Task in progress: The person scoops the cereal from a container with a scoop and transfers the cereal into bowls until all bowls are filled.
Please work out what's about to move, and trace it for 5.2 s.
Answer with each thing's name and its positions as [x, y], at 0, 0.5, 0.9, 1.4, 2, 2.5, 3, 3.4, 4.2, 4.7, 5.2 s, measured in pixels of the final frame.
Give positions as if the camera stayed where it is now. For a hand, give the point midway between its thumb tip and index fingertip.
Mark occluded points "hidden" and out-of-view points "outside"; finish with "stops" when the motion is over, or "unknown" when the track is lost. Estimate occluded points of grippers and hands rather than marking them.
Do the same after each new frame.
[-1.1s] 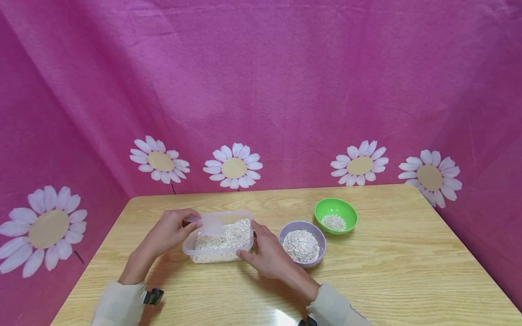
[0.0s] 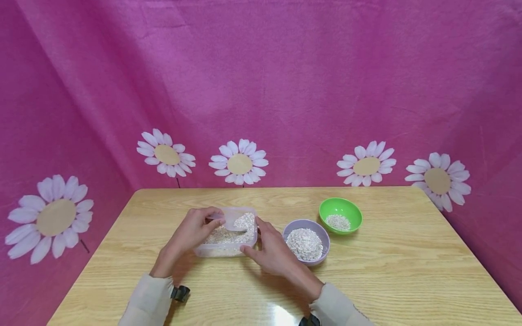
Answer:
translucent plastic scoop: [232, 223] [225, 218] [216, 216] [218, 211] [244, 200] [277, 195] [305, 195] [318, 202] [321, 197] [307, 195] [276, 197]
left hand: [230, 217] [219, 213] [210, 212] [210, 208] [235, 198] [269, 193] [297, 192] [311, 197] [315, 191] [301, 190] [267, 194]
right hand: [252, 227] [256, 224] [265, 218] [285, 215] [321, 210] [345, 212] [351, 215] [348, 217] [348, 217] [351, 215] [338, 209]

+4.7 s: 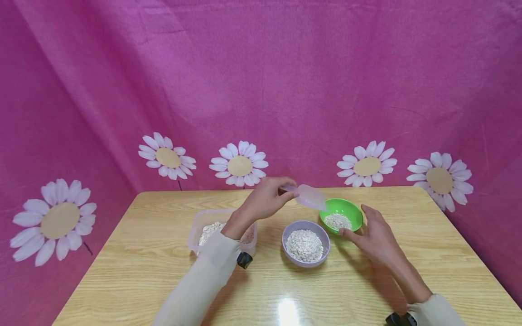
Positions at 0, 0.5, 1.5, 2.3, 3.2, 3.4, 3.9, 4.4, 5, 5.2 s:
translucent plastic scoop: [307, 196] [276, 198] [222, 212] [205, 224] [211, 231] [218, 233] [234, 232] [230, 232] [211, 217] [210, 214]
left hand: [300, 191] [266, 195] [217, 210] [198, 221] [209, 228] [217, 229] [230, 230] [224, 227] [203, 214] [201, 212]
right hand: [351, 215] [338, 210] [280, 220] [256, 229] [254, 230] [254, 230] [253, 230] [255, 228] [258, 222] [259, 221]

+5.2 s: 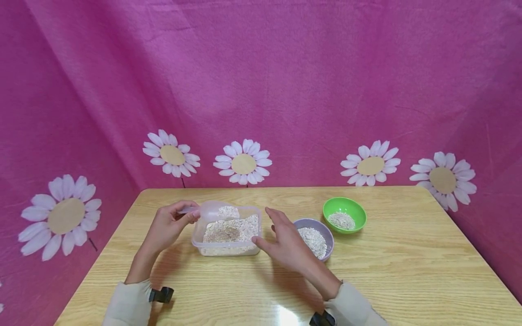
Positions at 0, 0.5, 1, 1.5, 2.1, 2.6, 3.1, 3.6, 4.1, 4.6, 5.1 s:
translucent plastic scoop: [214, 212] [228, 207] [254, 202] [281, 201] [308, 202] [321, 204] [329, 196] [323, 197] [306, 198] [270, 199] [240, 205]
left hand: [205, 210] [218, 205] [246, 201] [272, 198] [299, 198] [315, 198] [324, 190] [317, 190] [299, 192] [262, 195] [232, 202]
right hand: [263, 218] [276, 215] [302, 212] [333, 211] [351, 213] [353, 216] [352, 216] [351, 216] [354, 212] [331, 209] [299, 212]

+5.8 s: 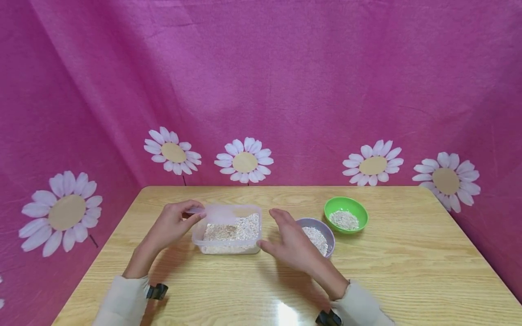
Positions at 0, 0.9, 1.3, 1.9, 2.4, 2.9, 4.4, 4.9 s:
translucent plastic scoop: [217, 214] [212, 230] [225, 232] [237, 231] [235, 231] [223, 222] [262, 199] [285, 200]
left hand: [211, 212] [212, 224] [223, 227] [234, 229] [230, 226] [218, 218] [251, 198] [276, 197]
right hand: [268, 222] [257, 227] [258, 226] [256, 225] [259, 224] [267, 219] [315, 212] [335, 212]

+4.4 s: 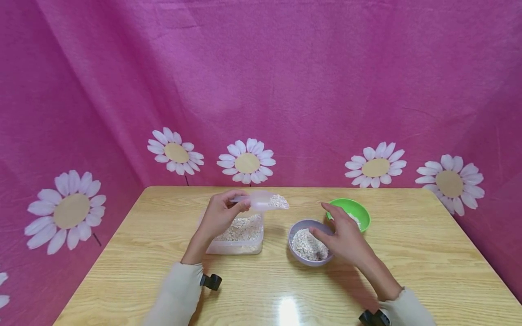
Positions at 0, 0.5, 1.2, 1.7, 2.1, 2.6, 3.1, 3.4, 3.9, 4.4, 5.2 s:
translucent plastic scoop: [263, 200] [287, 201] [318, 197] [325, 203] [328, 193] [328, 194] [309, 192] [285, 192] [252, 199] [228, 206] [211, 215]
left hand: [253, 198] [278, 198] [309, 193] [319, 195] [323, 187] [322, 187] [301, 187] [278, 190] [244, 197] [221, 204] [206, 211]
right hand: [317, 213] [337, 213] [355, 217] [356, 218] [356, 218] [355, 218] [359, 214] [351, 211] [321, 211] [293, 214] [264, 225]

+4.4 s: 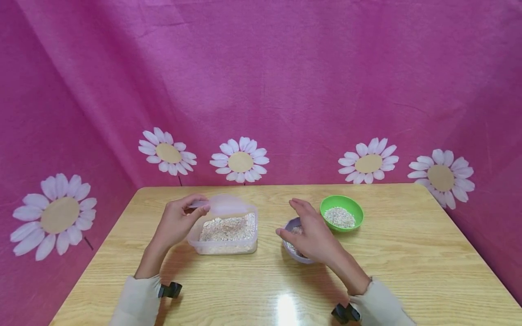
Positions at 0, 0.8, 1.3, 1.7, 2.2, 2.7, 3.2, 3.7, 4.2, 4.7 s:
translucent plastic scoop: [222, 206] [205, 215] [206, 221] [219, 225] [235, 225] [235, 226] [227, 218] [218, 210] [230, 205] [256, 199]
left hand: [215, 204] [199, 212] [204, 216] [216, 220] [232, 223] [232, 223] [220, 215] [209, 209] [220, 203] [247, 197]
right hand: [287, 212] [258, 224] [253, 226] [253, 225] [253, 224] [253, 224] [256, 219] [264, 215] [279, 212] [306, 208]

